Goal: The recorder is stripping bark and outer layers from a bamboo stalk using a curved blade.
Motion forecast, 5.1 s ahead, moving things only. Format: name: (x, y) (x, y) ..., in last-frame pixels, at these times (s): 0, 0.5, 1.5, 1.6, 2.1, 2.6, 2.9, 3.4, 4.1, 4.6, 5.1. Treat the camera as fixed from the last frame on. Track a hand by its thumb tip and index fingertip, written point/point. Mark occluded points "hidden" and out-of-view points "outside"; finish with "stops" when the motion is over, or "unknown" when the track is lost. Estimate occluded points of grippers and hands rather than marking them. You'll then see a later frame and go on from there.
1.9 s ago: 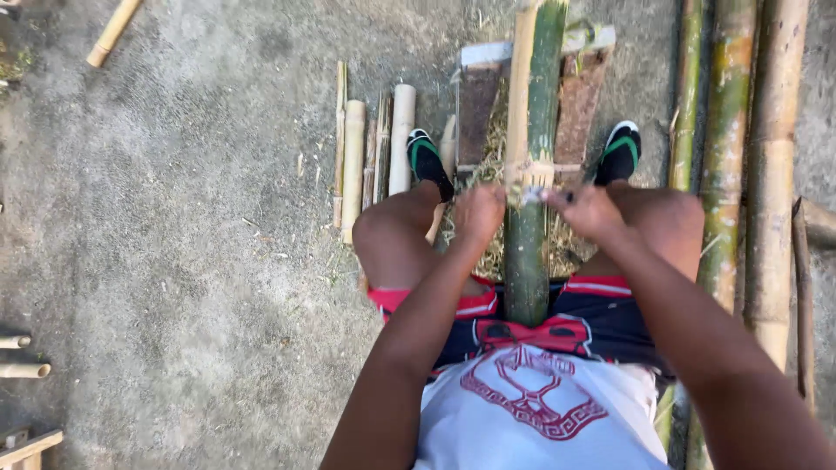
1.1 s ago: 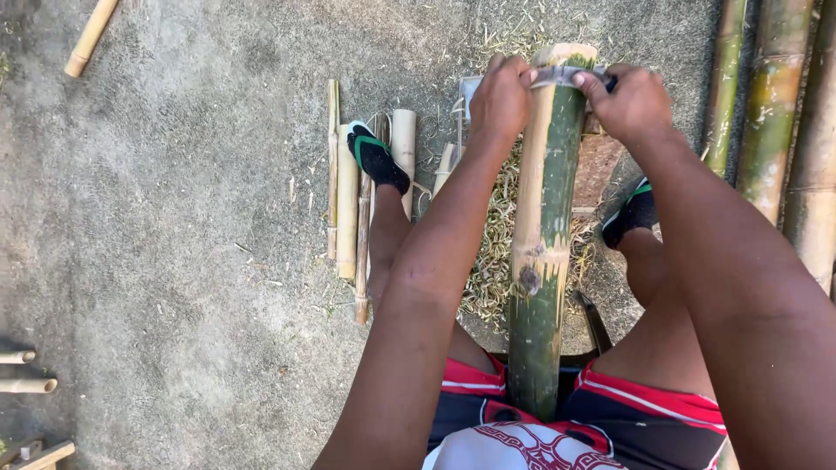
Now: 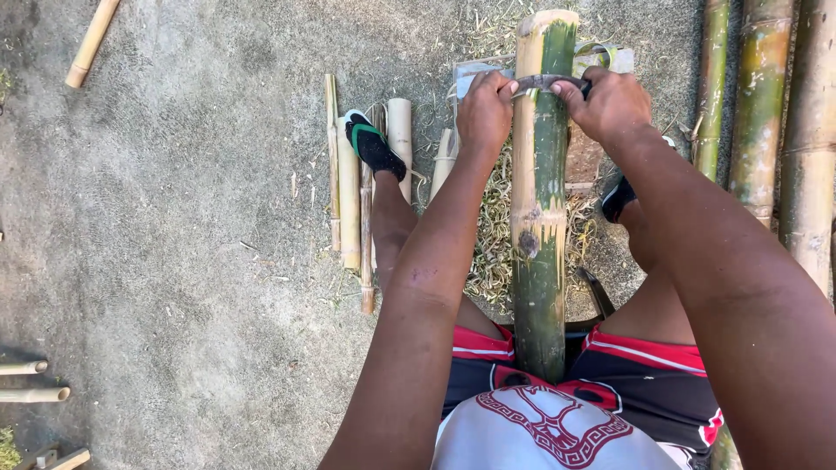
curved blade with black handle: (543, 82) (543, 141) (546, 183) (546, 138) (545, 31) (539, 60) (537, 88) (538, 131) (537, 154) (538, 205) (542, 290)
left hand: (512, 81)/(509, 86) (512, 145)/(509, 147) (514, 185)/(510, 187) (516, 139)/(510, 143) (514, 30)/(503, 35) (512, 60)/(504, 68) (509, 88)/(500, 96) (506, 136)/(498, 141) (505, 156)/(498, 158) (507, 204)/(499, 205) (518, 282)/(509, 284)
right hand: (555, 87)/(584, 90) (555, 149)/(584, 152) (561, 194)/(591, 183) (560, 150)/(579, 155) (559, 39)/(589, 52) (553, 67)/(581, 71) (552, 95)/(581, 98) (547, 141)/(577, 143) (547, 166)/(575, 168) (549, 215)/(577, 215) (562, 289)/(579, 285)

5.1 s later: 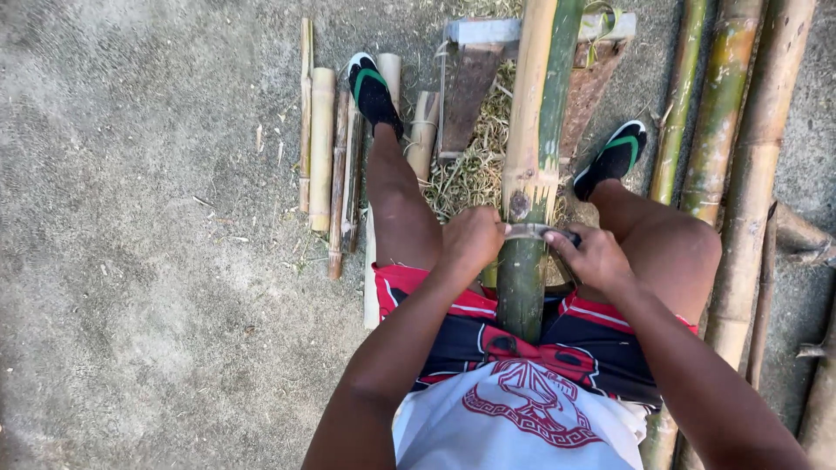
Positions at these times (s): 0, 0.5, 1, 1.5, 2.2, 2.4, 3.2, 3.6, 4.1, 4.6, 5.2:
curved blade with black handle: (530, 231) (537, 30) outside (534, 18) (530, 69) (530, 80) (528, 133) (518, 223) (531, 24) (569, 21) (534, 59)
left hand: (509, 222)/(499, 224) (508, 23)/(501, 25) outside (506, 18)/(498, 8) (502, 70)/(490, 73) (500, 82)/(489, 84) (497, 137)/(487, 135) (493, 222)/(481, 225) (497, 19)/(493, 14) unknown
right hand: (550, 229)/(562, 229) (553, 34)/(570, 52) outside (547, 24)/(572, 39) (541, 79)/(563, 90) (539, 87)/(564, 95) (540, 142)/(562, 146) (537, 217)/(551, 215) (551, 28)/(567, 43) (551, 11)/(568, 17) (547, 68)/(567, 78)

